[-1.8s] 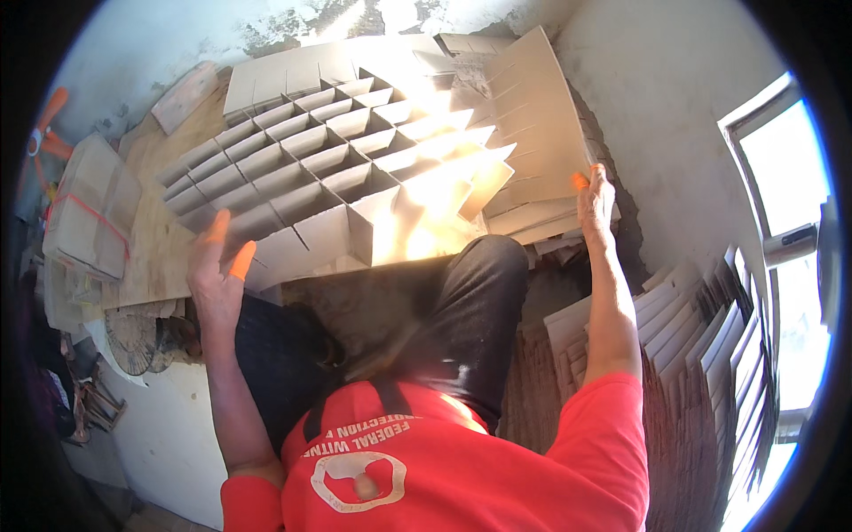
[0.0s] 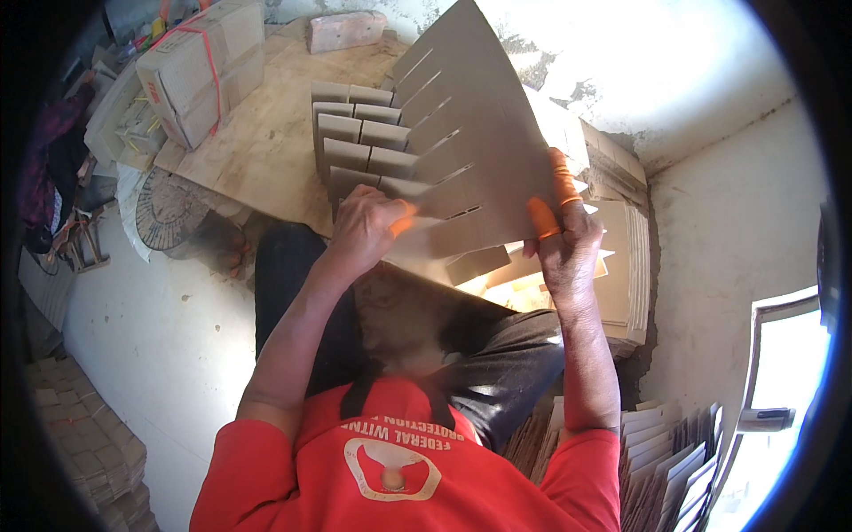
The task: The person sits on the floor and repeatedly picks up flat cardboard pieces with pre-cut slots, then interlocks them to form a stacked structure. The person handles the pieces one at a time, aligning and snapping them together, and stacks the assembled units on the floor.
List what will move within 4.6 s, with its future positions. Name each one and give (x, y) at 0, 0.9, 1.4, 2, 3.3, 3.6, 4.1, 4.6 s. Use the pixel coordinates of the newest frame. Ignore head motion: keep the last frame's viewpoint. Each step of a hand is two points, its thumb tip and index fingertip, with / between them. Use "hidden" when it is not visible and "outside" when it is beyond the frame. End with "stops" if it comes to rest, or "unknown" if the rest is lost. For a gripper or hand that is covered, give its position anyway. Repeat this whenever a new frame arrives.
cardboard divider grid: (379, 160) (451, 183) (457, 181) (448, 184) (494, 193) (473, 189) (398, 185) (408, 198)
short slotted cardboard sheet: (466, 140) (432, 138) (432, 143) (427, 151) (470, 181) (470, 181) hidden hidden
short slotted cardboard sheet: hidden hidden hidden hidden (607, 253) (698, 196) (459, 116) (436, 122)
left hand: (407, 223)/(409, 210) (407, 215)/(409, 208) (413, 218)/(414, 209) (407, 221)/(408, 212) (423, 240)/(452, 193) (371, 211)/(368, 168) (372, 214)/(376, 198) (375, 211)/(376, 198)
right hand: (534, 204)/(548, 151) (487, 206)/(479, 149) (476, 199)/(466, 148) (463, 228)/(451, 175) (634, 287)/(636, 293) (697, 262)/(703, 260) (528, 160)/(549, 97) (496, 143)/(506, 83)

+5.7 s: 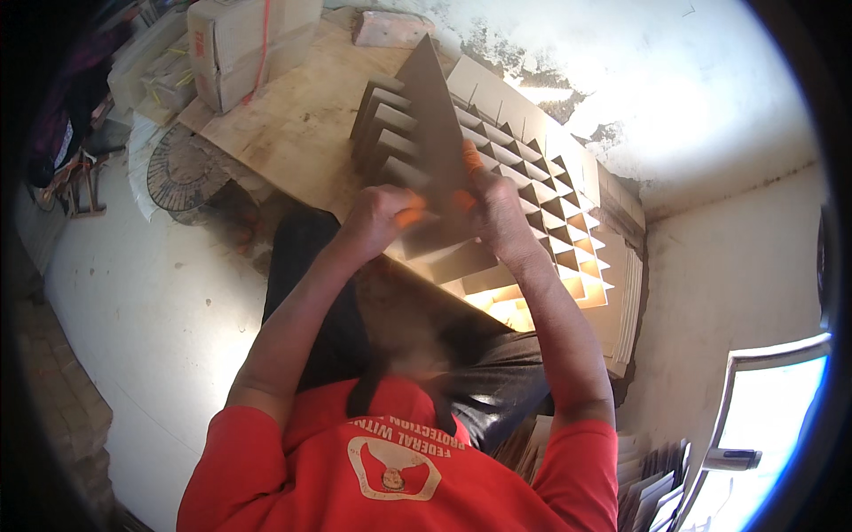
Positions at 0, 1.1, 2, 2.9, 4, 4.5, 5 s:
cardboard divider grid: (486, 193) (459, 202) (455, 208) (298, 104) (273, 122) stops
short slotted cardboard sheet: hidden (591, 288) (591, 288) (591, 288) (598, 286) (665, 293) (475, 302)
left hand: (418, 216)/(421, 203) (426, 174)/(461, 135) (403, 206)/(447, 176) (287, 163)/(290, 136) (337, 215)/(338, 202) (341, 213)/(344, 200) (345, 217)/(347, 207)
right hand: (464, 200)/(465, 148) (470, 226)/(481, 188) (501, 228)/(503, 208) (607, 338)/(622, 331) (614, 316)/(625, 322) (654, 321)/(650, 329) (484, 334)/(483, 329)

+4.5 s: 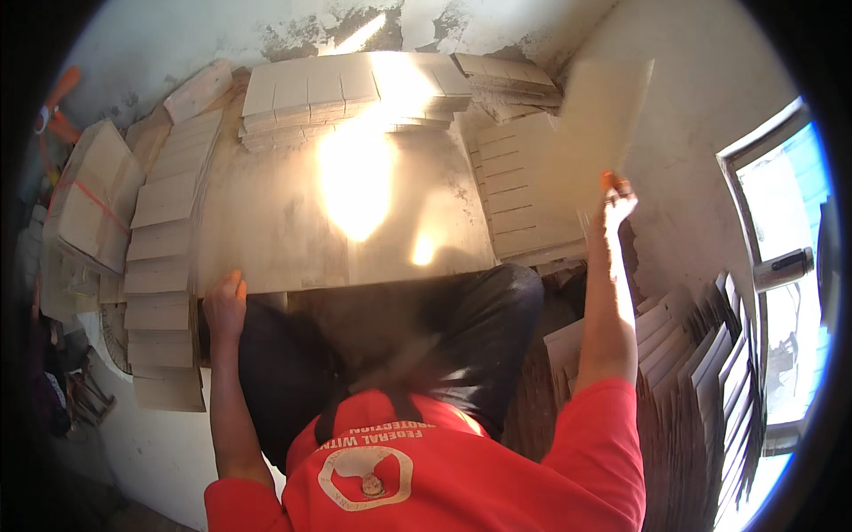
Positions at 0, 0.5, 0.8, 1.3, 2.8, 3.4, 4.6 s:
short slotted cardboard sheet: (596, 140) (409, 271) (572, 149) (328, 281) (511, 104) (504, 112) (522, 99)
long slotted cardboard strip: (353, 82) (353, 82) (353, 82) (353, 82) (352, 91) (340, 99) (356, 97)
left hand: (242, 284)/(238, 272) (245, 286)/(241, 277) (245, 292)/(241, 281) (245, 293)/(239, 282) (400, 121)/(391, 106) (380, 99)/(379, 97) (384, 109)/(391, 102)
right hand: (607, 173)/(608, 184) (439, 294)/(435, 290) (595, 235)/(614, 219) (380, 294)/(375, 284) (523, 142)/(524, 152) (525, 146)/(524, 150) (517, 135)/(519, 143)

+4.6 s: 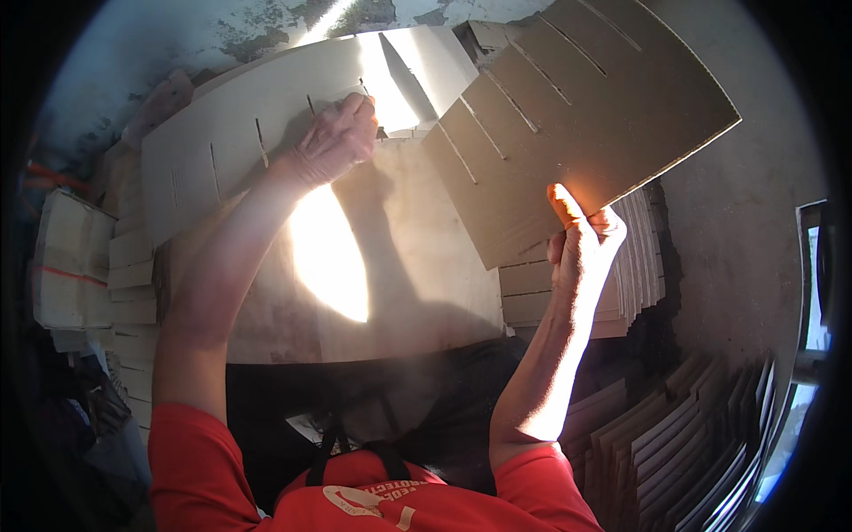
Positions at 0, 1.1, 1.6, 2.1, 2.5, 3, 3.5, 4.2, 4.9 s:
short slotted cardboard sheet: (572, 126) (568, 121) (570, 127) (583, 125) (569, 127) (563, 138) (560, 125) (545, 137) (542, 134)
long slotted cardboard strip: (306, 120) (291, 145) (295, 193) (323, 240) (387, 256) (387, 256) (387, 256) hidden hidden
long slotted cardboard strip: hidden (307, 70) (307, 70) (307, 70) (307, 70) (334, 96) (328, 153) (377, 255) (377, 255)
long slotted cardboard strip: hidden hidden hidden hidden hidden hidden (335, 59) (335, 59) (329, 89)
left hand: (357, 126)/(366, 115) (337, 140)/(351, 123) (369, 208)/(375, 195) (390, 262)/(396, 247) (427, 180)/(408, 110) (397, 109)/(402, 105) (397, 160)/(396, 165) (452, 200)/(437, 151) (405, 101)/(401, 94)
right hand: (558, 186)/(560, 198) (550, 183)/(552, 194) (547, 188)/(549, 190) (540, 185)/(541, 189) (529, 194)/(528, 197) (525, 195)/(522, 197) (517, 192)/(516, 197) (520, 197)/(520, 205) (520, 190)/(541, 229)

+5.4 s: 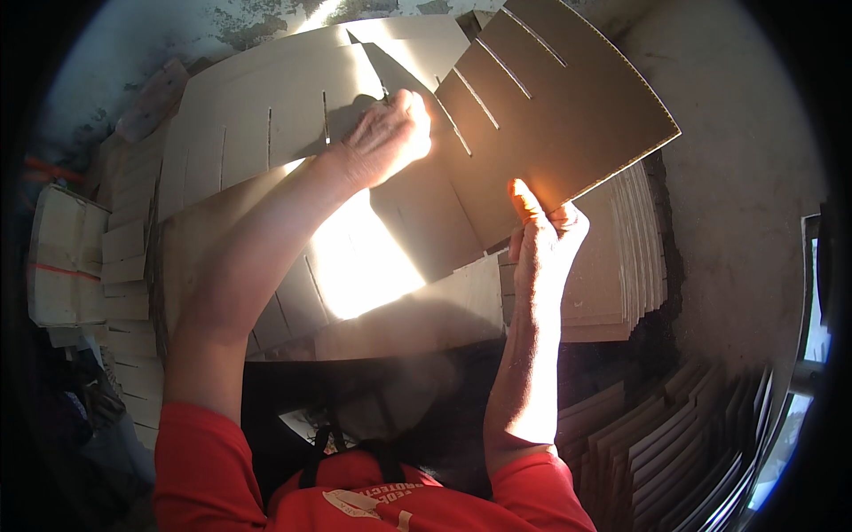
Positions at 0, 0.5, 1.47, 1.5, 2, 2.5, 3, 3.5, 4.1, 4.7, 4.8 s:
long slotted cardboard strip: (300, 126) (309, 237) (370, 235) (370, 235) (370, 235) (370, 235) hidden hidden hidden hidden hidden
long slotted cardboard strip: (319, 40) (319, 40) (312, 80) (311, 80) (311, 115) (308, 158) (333, 213) (390, 231) stops
long slotted cardboard strip: hidden hidden hidden hidden hidden (319, 73) (319, 73) (319, 73) (311, 80) (316, 102) (322, 117)
left hand: (411, 134)/(407, 127) (442, 282)/(439, 270) (395, 69)/(393, 68) (398, 67)/(398, 66) (391, 91)/(388, 112) (422, 131)/(410, 137) (458, 236)/(465, 222) (394, 81)/(391, 73) (401, 56)/(391, 57) (426, 71)/(423, 78) (443, 90)/(437, 99)
right hand: (518, 178)/(517, 198) (517, 184)/(520, 186) (529, 185)/(529, 181) (528, 185)/(529, 182) (528, 184)/(528, 181) (533, 182)/(537, 179) (546, 179)/(545, 179) (548, 183)/(548, 180) (548, 180)/(548, 177) (536, 182)/(538, 181) (535, 178)/(536, 178)

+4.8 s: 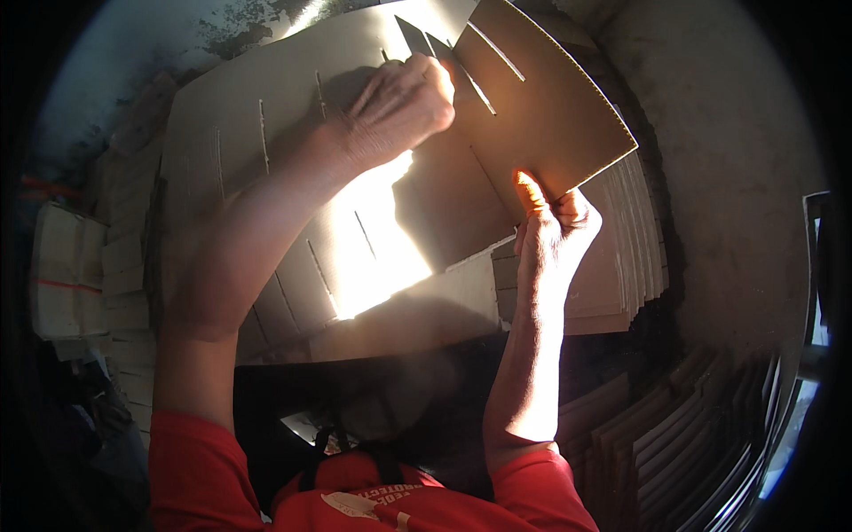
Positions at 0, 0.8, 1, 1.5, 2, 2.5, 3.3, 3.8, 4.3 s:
short slotted cardboard sheet: (535, 106) (532, 112) (533, 111) (533, 114) (551, 110) (548, 109) (551, 106) (532, 109) (554, 109)
long slotted cardboard strip: (300, 120) (312, 162) (318, 160) (319, 158) (357, 206) (385, 207) (385, 207) (385, 207) hidden
long slotted cardboard strip: hidden (280, 59) (280, 59) (280, 59) (280, 59) (280, 59) (305, 70) (310, 80) (347, 173)
left hand: (424, 86)/(418, 94) (454, 126)/(439, 132) (450, 140)/(435, 145) (425, 133)/(424, 127) (501, 226)/(480, 218) (348, 86)/(358, 66) (365, 42)/(369, 42) (390, 41)/(426, 16) (466, 154)/(473, 140)
right hand: (519, 168)/(521, 168) (543, 180)/(550, 179) (542, 179)/(549, 179) (545, 182)/(552, 177) (568, 203)/(566, 183) (568, 199)/(566, 178) (558, 185)/(563, 175) (546, 199)/(549, 184) (535, 191)/(599, 145)

